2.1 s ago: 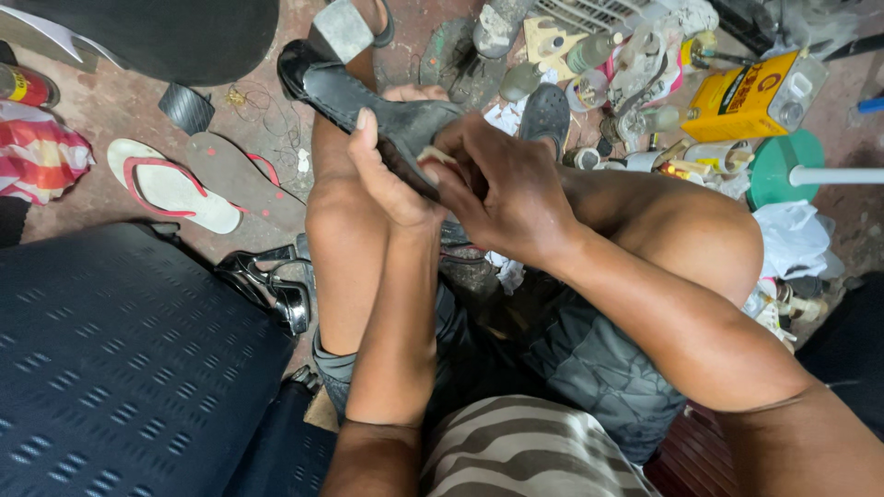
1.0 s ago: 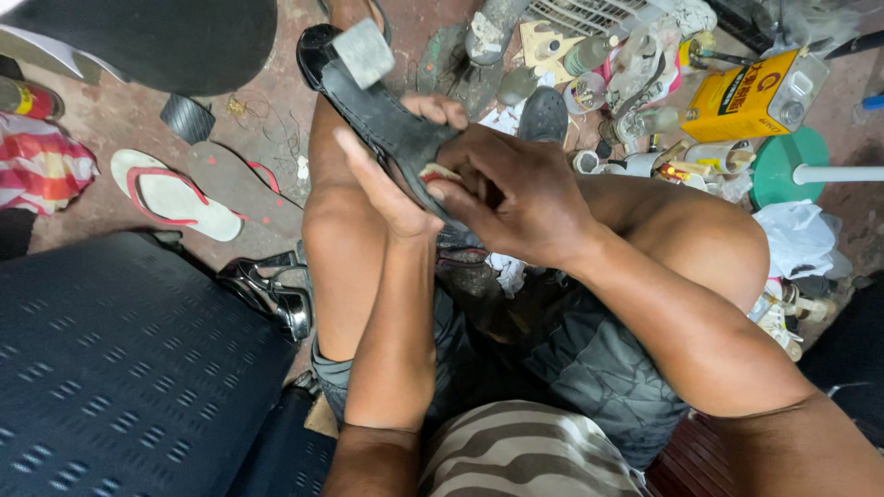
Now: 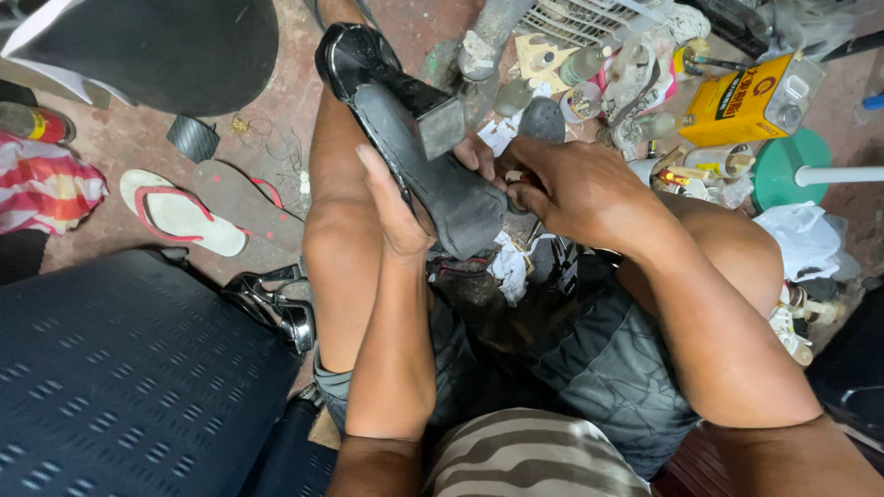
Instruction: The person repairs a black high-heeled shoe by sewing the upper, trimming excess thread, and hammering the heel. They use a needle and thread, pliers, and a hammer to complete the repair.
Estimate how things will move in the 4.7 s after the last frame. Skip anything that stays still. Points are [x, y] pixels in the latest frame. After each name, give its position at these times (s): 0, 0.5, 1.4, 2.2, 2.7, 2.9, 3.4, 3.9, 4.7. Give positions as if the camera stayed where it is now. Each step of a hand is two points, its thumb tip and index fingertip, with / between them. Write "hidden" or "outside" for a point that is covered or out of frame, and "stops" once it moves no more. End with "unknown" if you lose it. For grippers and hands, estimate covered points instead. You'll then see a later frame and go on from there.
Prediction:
black high-heeled shoe with green insole: [412, 145] [474, 131] [494, 145] [493, 146] [493, 138] [493, 132] [446, 114] [468, 121] [474, 113]
left hand: [353, 151]/[462, 169] [440, 149]/[512, 161] [471, 161]/[514, 150] [470, 195]/[519, 152] [467, 192]/[510, 151] [479, 189]/[516, 144] [472, 162]/[469, 118] [505, 160]/[476, 145] [474, 142]/[472, 136]
right hand: [523, 196]/[519, 164] [559, 128]/[540, 90] [561, 101]/[541, 92] [555, 104]/[549, 96] [557, 100]/[547, 92] [572, 85]/[546, 79] [500, 153]/[537, 83] [503, 124]/[498, 143] [505, 129]/[502, 147]

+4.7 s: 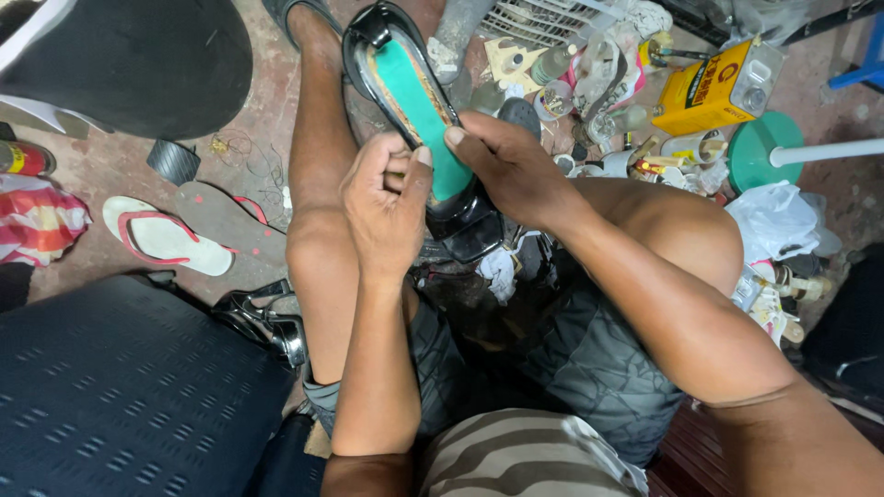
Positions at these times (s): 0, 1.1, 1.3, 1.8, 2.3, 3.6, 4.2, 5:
black high-heeled shoe with green insole: [421, 124] [383, 84] [371, 83] [358, 93] [364, 122] [424, 98] [397, 108] [425, 129]
left hand: [425, 152]/[423, 146] [402, 130]/[386, 90] [383, 123]/[383, 80] [343, 132]/[387, 95] [366, 158]/[396, 127] [412, 172]/[410, 128] [357, 144]/[399, 114] [363, 144]/[391, 107]
right hand: [453, 136]/[455, 153] [498, 113]/[494, 90] [516, 128]/[512, 109] [531, 177]/[538, 127] [565, 222]/[597, 225] [484, 164]/[505, 136] [456, 167]/[459, 132] [442, 176]/[463, 175]

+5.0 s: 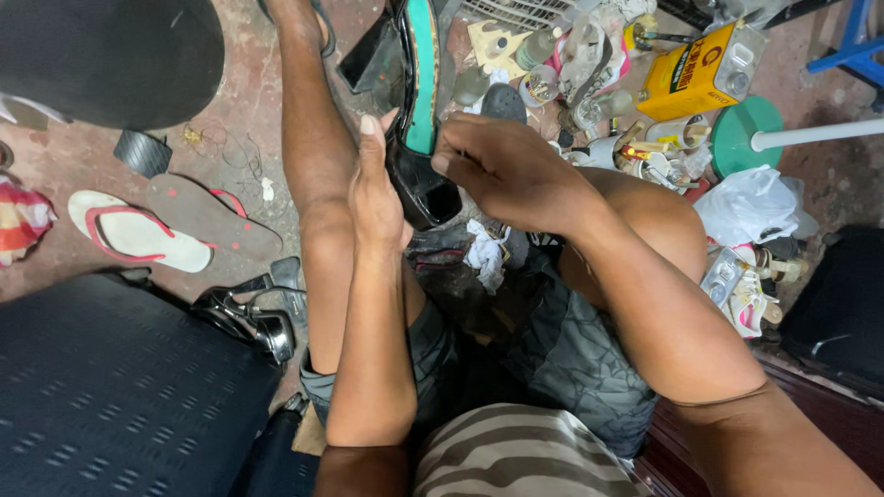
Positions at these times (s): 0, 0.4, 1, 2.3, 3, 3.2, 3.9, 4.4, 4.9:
black high-heeled shoe with green insole: [418, 110] [427, 115] [419, 112] [409, 72] [395, 63] [376, 70] [380, 101] [378, 101] [394, 103]
left hand: [352, 127]/[380, 86] [353, 128]/[385, 92] [367, 132]/[390, 102] [380, 103]/[428, 105] [400, 87]/[410, 86] [385, 84]/[393, 87] [353, 62]/[387, 74] [357, 64]/[386, 77] [380, 61]/[400, 68]
right hand: [438, 161]/[461, 160] [441, 152]/[457, 162] [435, 150]/[465, 150] [547, 261]/[539, 238] [724, 246]/[690, 238] [624, 230]/[617, 227] [534, 295]/[528, 305] [574, 279]/[577, 287] [607, 264]/[620, 268]

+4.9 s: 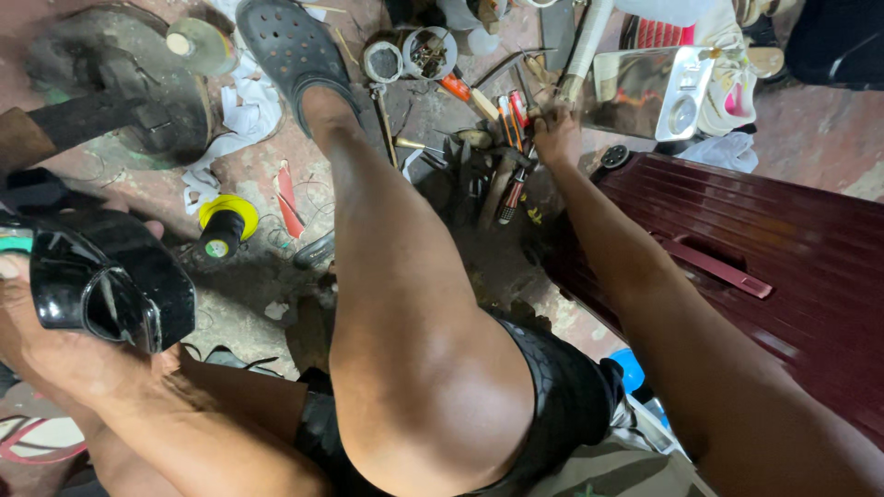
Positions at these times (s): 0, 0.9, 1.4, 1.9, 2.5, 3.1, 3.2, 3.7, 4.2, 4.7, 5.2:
black high-heeled shoe with green insole: [97, 276] [9, 259] [11, 267] outside [81, 250] [77, 244] [65, 246] [41, 228] [38, 227] [44, 221] [44, 218]
heavy cobbler's hammer with wooden handle: [500, 179] [500, 179] [500, 179] [500, 179] [500, 179] [500, 179] [499, 168] [508, 163] [472, 117] [54, 165] [22, 228]
tack hammer with long thin head: [528, 86] [518, 82] [543, 75] [543, 81] [543, 89] [533, 96] [533, 96] [533, 96] hidden hidden hidden
left hand: [4, 281]/[62, 222] [51, 268]/[76, 240] [48, 266]/[66, 226] [62, 253]/[75, 229] [42, 243]/[62, 209] [36, 247]/[55, 208] [45, 241]/[67, 209] [81, 236]/[109, 207] [70, 236]/[89, 201] stops
right hand: [536, 120]/[554, 111] [524, 112]/[546, 94] [528, 102]/[575, 76] [544, 123]/[556, 98] [535, 123]/[536, 116] [493, 181]/[506, 192] [485, 181]/[501, 194] [493, 199]/[502, 201] [472, 152]/[484, 144] [204, 231]/[142, 151] [160, 216]/[44, 171]

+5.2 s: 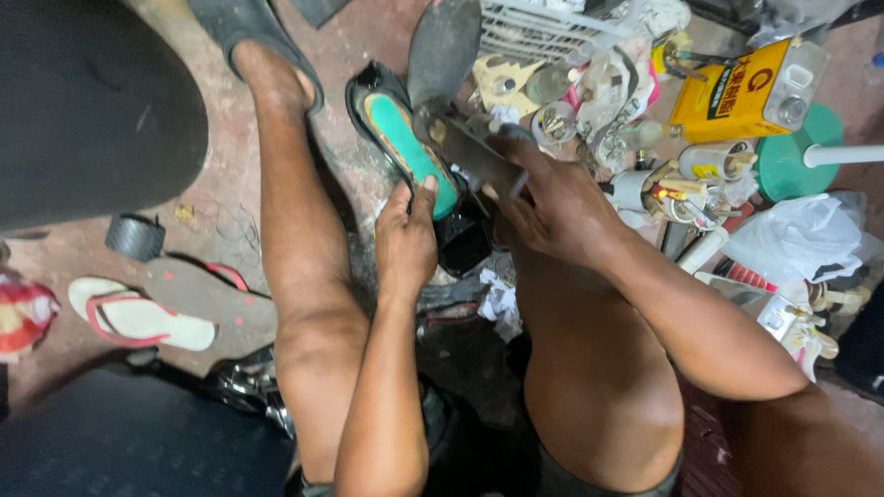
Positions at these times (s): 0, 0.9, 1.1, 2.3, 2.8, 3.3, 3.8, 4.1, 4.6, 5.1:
black high-heeled shoe with green insole: [414, 159] [405, 167] [411, 162] [409, 159] [402, 151] [406, 155] [412, 158] [416, 164] [406, 159] [395, 161]
heavy cobbler's hammer with wooden handle: [477, 163] [470, 166] [476, 162] [456, 158] [458, 156] [457, 140] [435, 137] [446, 145] [436, 143] [455, 102]
right hand: [501, 199]/[493, 145] [491, 200]/[491, 157] [487, 201]/[492, 159] [473, 188]/[484, 154] [476, 191]/[489, 157] [472, 177]/[488, 140] [466, 182]/[478, 144] [466, 176]/[480, 135] [461, 178]/[475, 135] [452, 164]/[463, 132]

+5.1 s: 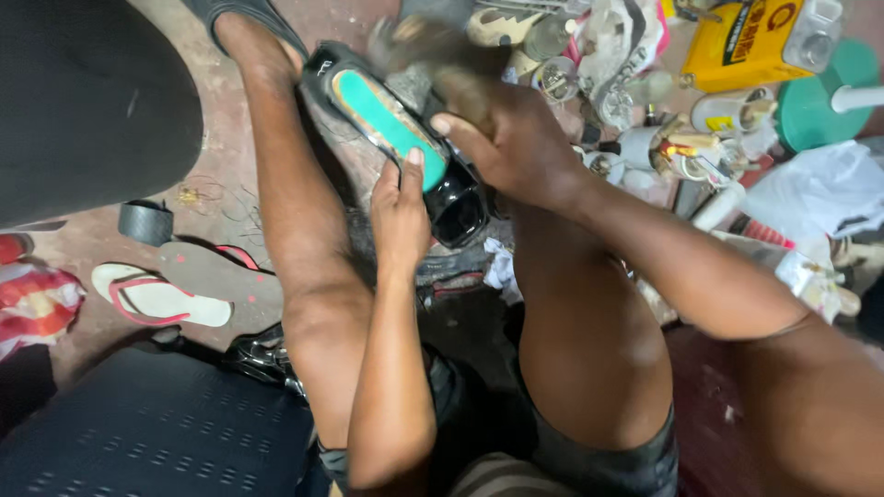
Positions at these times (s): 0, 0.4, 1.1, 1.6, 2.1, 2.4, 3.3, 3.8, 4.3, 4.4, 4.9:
black high-heeled shoe with green insole: [395, 138] [388, 155] [408, 164] [388, 156] [378, 140] [396, 138] [398, 140] [408, 148] [376, 155] [379, 152] [354, 149]
heavy cobbler's hammer with wooden handle: [445, 66] [431, 80] [441, 53] [466, 82] [478, 129] [467, 128] [432, 101] [435, 117] [516, 96] [506, 96] [539, 85]
left hand: [417, 158]/[424, 151] [412, 168]/[411, 156] [430, 181]/[429, 174] [414, 171]/[417, 160] [401, 158]/[397, 150] [410, 158]/[412, 142] [415, 158]/[407, 142] [424, 162]/[413, 149] [425, 167]/[395, 153] [429, 167]/[397, 151] [410, 170]/[371, 141]
right hand: [449, 137]/[460, 105] [413, 152]/[422, 101] [416, 142]/[437, 118] [458, 140]/[458, 105] [484, 169]/[499, 149] [481, 169]/[484, 128] [462, 152]/[482, 106] [464, 148]/[491, 126] [491, 141]/[507, 145] [487, 146]/[501, 149] [527, 118]/[543, 95]

